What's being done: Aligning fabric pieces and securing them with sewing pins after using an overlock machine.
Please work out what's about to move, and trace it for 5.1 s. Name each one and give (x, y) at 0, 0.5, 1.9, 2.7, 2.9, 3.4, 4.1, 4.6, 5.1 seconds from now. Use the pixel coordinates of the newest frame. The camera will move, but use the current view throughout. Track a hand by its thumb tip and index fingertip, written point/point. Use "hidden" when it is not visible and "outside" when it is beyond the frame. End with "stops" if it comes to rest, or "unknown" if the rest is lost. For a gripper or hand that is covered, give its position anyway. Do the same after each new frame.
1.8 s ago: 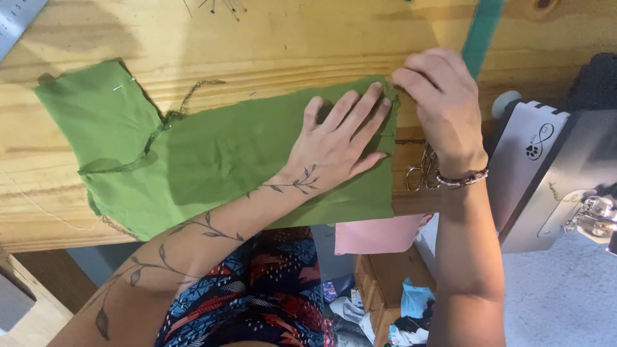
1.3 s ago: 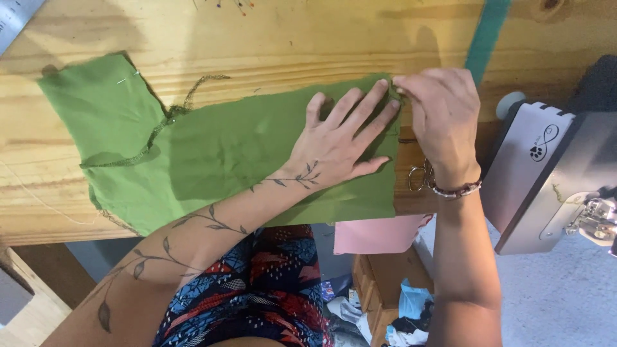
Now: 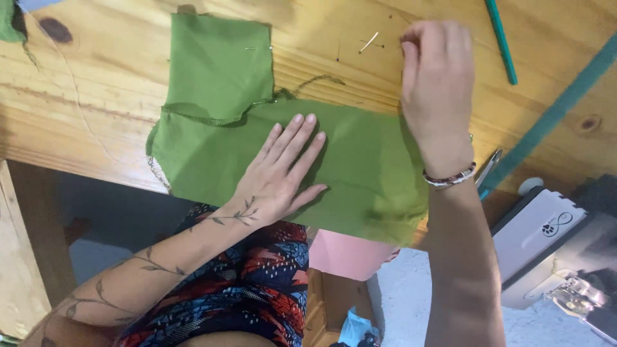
blue-green-headed sewing pin: (403, 40) (407, 36) (297, 88) (299, 96) (300, 99) (302, 104) stops
red-headed sewing pin: hidden hidden hidden hidden hidden (321, 56) (358, 104) (360, 109) (363, 113)
left hand: (327, 185)/(323, 135) (328, 178)/(318, 128) (343, 159)/(302, 110) (345, 160)/(309, 110) (346, 159)/(306, 110) (378, 168)/(333, 113) (411, 182)/(371, 123) (407, 177)/(373, 121) (402, 174)/(377, 121)
right hand: (411, 43)/(409, 42) (411, 34)/(406, 30) (300, 76)/(292, 88) (308, 84)/(293, 95) (332, 24)/(327, 19) (318, 49)/(315, 55) (365, 93)/(361, 104) (367, 97)/(362, 107) (376, 79)/(370, 79)

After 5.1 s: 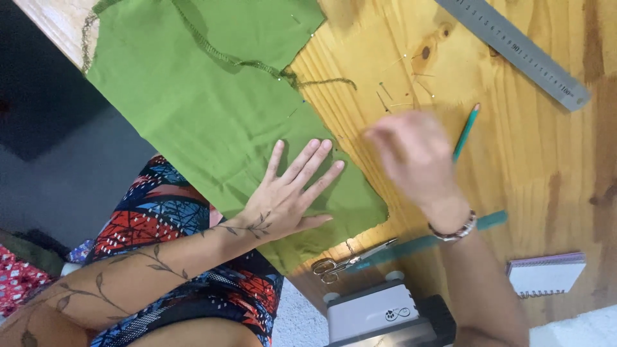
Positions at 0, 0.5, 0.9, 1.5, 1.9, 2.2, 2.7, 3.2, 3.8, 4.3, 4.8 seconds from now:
green fabric garment with sleeves: (228, 108) (228, 108) (228, 108) (228, 108) (228, 108) (228, 108) (228, 108) (234, 133) (172, 146) outside (275, 148)
silver sewing pin: hidden (385, 144) (370, 181) (365, 183) (362, 184) (351, 188) hidden hidden hidden hidden hidden
left hand: (330, 216)/(344, 164) (337, 228)/(353, 175) (347, 240)/(369, 195) (346, 239)/(371, 198) (347, 239)/(370, 198) (346, 239)/(368, 199) (271, 141)/(269, 99) (55, 79)/(44, 46) outside unknown
right hand: (369, 134)/(367, 131) (393, 146)/(392, 143) (384, 188)/(376, 181) (374, 181)/(374, 177) (365, 191)/(367, 178) (360, 198)/(355, 188) (341, 151)/(350, 152) (151, 16)/outside (168, 128)/(158, 92) (196, 300)/(202, 297) (224, 298)/(232, 295)

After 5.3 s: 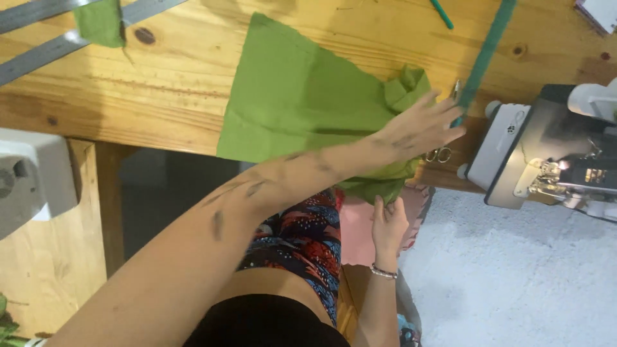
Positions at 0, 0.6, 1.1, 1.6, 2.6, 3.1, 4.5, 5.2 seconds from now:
green fabric garment with sleeves: (318, 111) (315, 113) (324, 95) (327, 83) (300, 62) (299, 67) (295, 61) (287, 59)
left hand: (431, 131)/(452, 128) (260, 40)/(262, 15) (251, 30)/(243, 28) (249, 30)/(243, 34) (236, 38)/(227, 22) (239, 8)/outside (233, 12)/(222, 1) (233, 18)/(225, 14)
right hand: (380, 197)/(381, 197) (392, 97)/(413, 87) (431, 47)/(432, 46) (362, 81)/(368, 63) (336, 86)/(335, 81) (343, 65)/(345, 64) (321, 18)/(330, 4) outside

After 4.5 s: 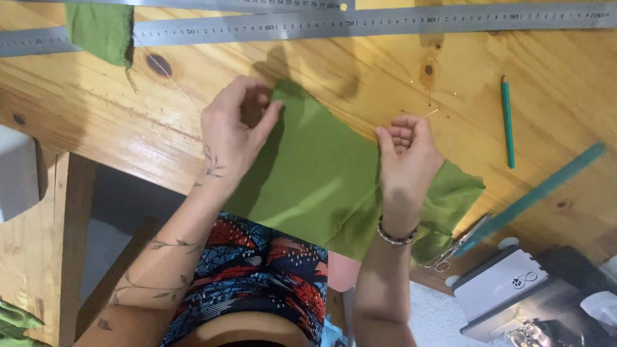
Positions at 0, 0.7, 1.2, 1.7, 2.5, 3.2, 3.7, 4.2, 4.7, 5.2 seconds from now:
green fabric garment with sleeves: (333, 178) (326, 180) (317, 189) (319, 191) (326, 191) (339, 191) stops
dark-headed sewing pin: hidden hidden (307, 96) (287, 94) (296, 101) stops
green-headed sewing pin: hidden hidden hidden hidden hidden (408, 115) (400, 123) (355, 130) (342, 134) (335, 138)
left hand: (279, 101)/(269, 89) (278, 106)/(269, 102) (275, 99)/(268, 99) (288, 107)/(277, 94) (292, 110)/(279, 92) (333, 176)/(317, 108) (346, 196)/(348, 141) (357, 203)/(353, 147) (352, 201)/(351, 148) (349, 200)/(350, 150)
right hand: (379, 130)/(396, 122) (375, 133)/(366, 125) (313, 95)/(311, 97) (290, 82)/(291, 89) (322, 92)/(307, 91) (417, 117)/(427, 109) (407, 122)/(404, 123) (362, 126)/(364, 132) (352, 129)/(359, 134) (348, 139)/(344, 141)

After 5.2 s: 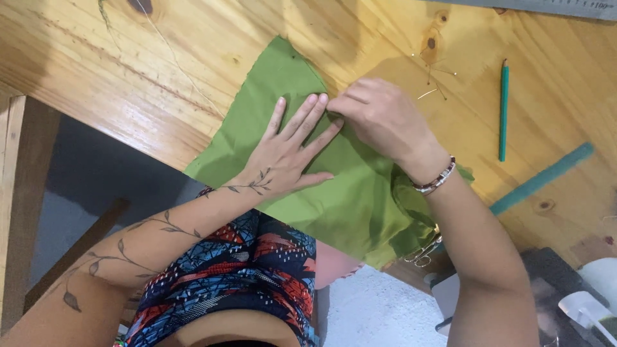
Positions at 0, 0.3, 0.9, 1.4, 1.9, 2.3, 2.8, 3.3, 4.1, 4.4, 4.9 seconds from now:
green fabric garment with sleeves: (326, 166) (326, 166) (341, 168) (338, 172) (331, 169) (331, 173) (326, 169) (322, 165) stops
green-headed sewing pin: (328, 107) hidden hidden hidden hidden (350, 116) stops
silver sewing pin: hidden hidden hidden hidden hidden hidden hidden (454, 104) (396, 154) (393, 157) (388, 167)
left hand: (336, 177)/(342, 122) (335, 174)/(342, 116) (330, 179)/(356, 132) (324, 180)/(347, 131) (320, 179)/(342, 131) (345, 205)/(363, 152) (376, 232)/(406, 191) (378, 231)/(409, 191) (377, 227)/(399, 179) stops
right hand: (341, 110)/(337, 112) (394, 101)/(387, 92) (430, 188)/(443, 177) (443, 194)/(445, 201) (454, 196)/(459, 192) (456, 183)/(460, 179) (463, 168)/(470, 165) (458, 104)/(466, 109) (403, 158)/(401, 152) (401, 163)/(397, 157) (399, 166)/(390, 165)

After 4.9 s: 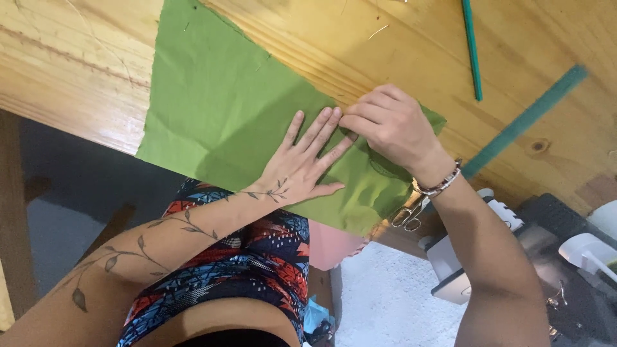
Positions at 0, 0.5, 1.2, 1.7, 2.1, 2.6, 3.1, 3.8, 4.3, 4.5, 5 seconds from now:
green fabric garment with sleeves: (281, 131) (281, 131) (281, 131) (281, 131) (281, 131) (281, 131) (251, 124) (248, 126) (250, 127) (249, 128) (244, 127)
small ball-headed sewing pin: hidden (380, 37) (311, 81) (304, 85) (303, 87) hidden hidden hidden hidden hidden hidden
left hand: (344, 185)/(356, 135) (320, 166)/(315, 102) (319, 164)/(316, 104) (318, 164)/(316, 104) (316, 163)/(318, 106) (316, 165)/(321, 109) (263, 145)/(264, 90) (360, 135)/(356, 121) (355, 116)/(357, 98) (351, 118)/(353, 91) (363, 115)/(364, 77)
right hand: (350, 115)/(342, 117) (386, 32)/(395, 34) (329, 73)/(323, 83) (315, 76)/(315, 84) (309, 89)/(316, 89) (320, 95)/(312, 81) (397, 120)/(415, 101) (366, 130)/(387, 110) (388, 119)/(412, 89) (366, 104)/(382, 78) (368, 94)/(376, 69)

